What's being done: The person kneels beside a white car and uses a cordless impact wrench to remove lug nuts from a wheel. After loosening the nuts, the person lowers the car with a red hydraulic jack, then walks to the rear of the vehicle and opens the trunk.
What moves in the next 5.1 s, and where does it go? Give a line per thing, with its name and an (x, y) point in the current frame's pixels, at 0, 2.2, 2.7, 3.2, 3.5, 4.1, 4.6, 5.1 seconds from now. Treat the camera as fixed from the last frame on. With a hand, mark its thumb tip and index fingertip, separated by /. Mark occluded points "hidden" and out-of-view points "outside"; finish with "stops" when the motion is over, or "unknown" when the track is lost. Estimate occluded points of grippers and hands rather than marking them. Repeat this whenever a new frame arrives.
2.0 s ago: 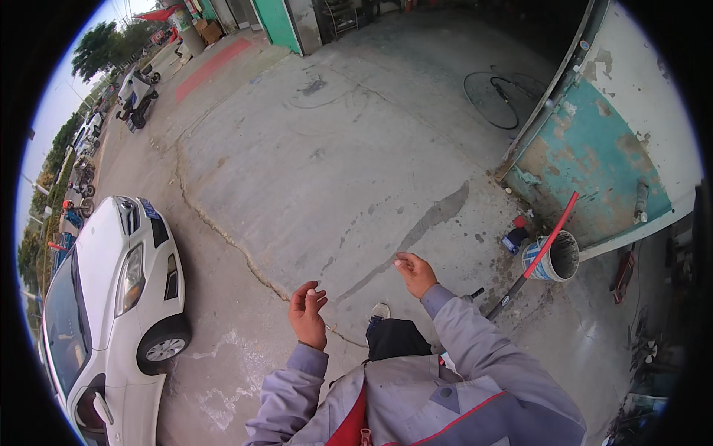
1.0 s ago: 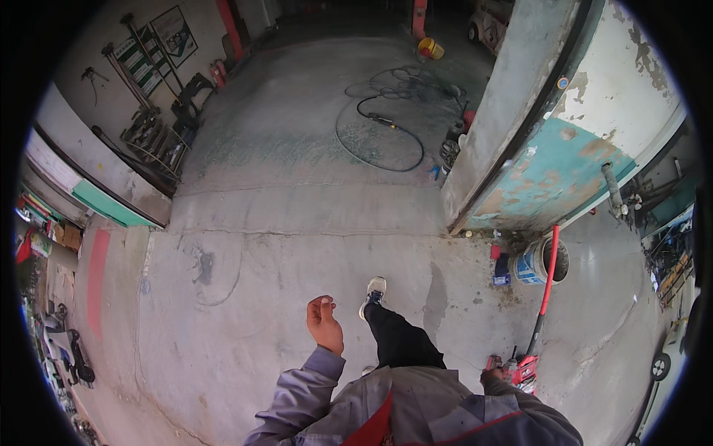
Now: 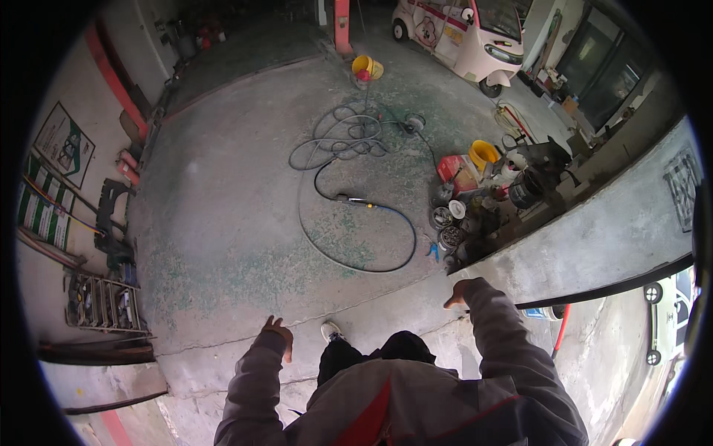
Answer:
left hand: (307, 336)/(295, 327) (455, 157)/(460, 162) (464, 218)/(467, 223) (478, 323)/(482, 334) (488, 360)/(492, 376) (470, 362)/(472, 358) (467, 368)/(478, 371) (464, 378)/(473, 384)
right hand: (440, 270)/(439, 271) (398, 237)/(397, 249) (381, 278)/(374, 286) (353, 341)/(349, 348) (414, 383)/(422, 391) (419, 391)/(422, 392) (355, 405)/(357, 404) (317, 396)/(317, 391)

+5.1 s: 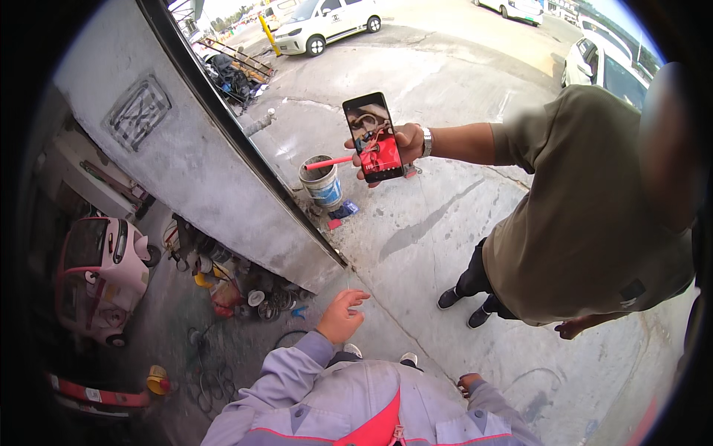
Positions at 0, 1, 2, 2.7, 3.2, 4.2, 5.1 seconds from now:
left hand: (361, 313)/(366, 300) (345, 315)/(350, 294) (352, 320)/(351, 294) (347, 320)/(350, 317) (351, 328)/(350, 302) (323, 339)/(323, 328) (242, 384)/(237, 376)
right hand: (459, 385)/(455, 385) (454, 375)/(452, 369) (452, 371)/(453, 364) (449, 369)/(447, 371) (446, 377)/(447, 373) (445, 373)/(445, 372) (362, 343)/(362, 345)

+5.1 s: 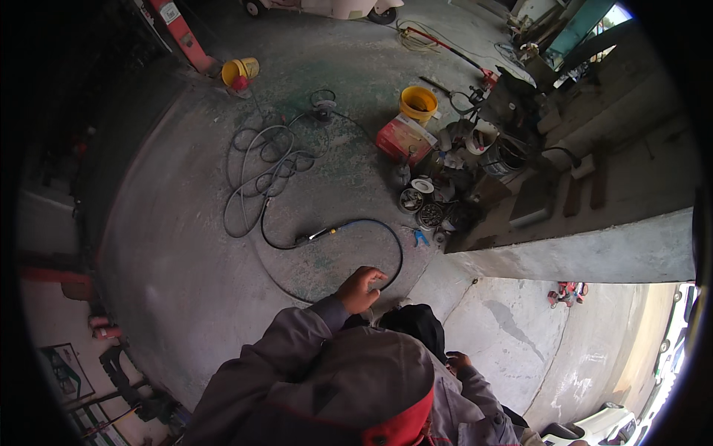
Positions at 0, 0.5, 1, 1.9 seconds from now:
left hand: (377, 291)/(383, 278) (296, 210)/(291, 209) (264, 114)/(261, 121) (269, 55)/(262, 65)
right hand: (445, 364)/(441, 361) (415, 237)/(416, 236) (368, 79)/(380, 71) (381, 43)/(382, 46)

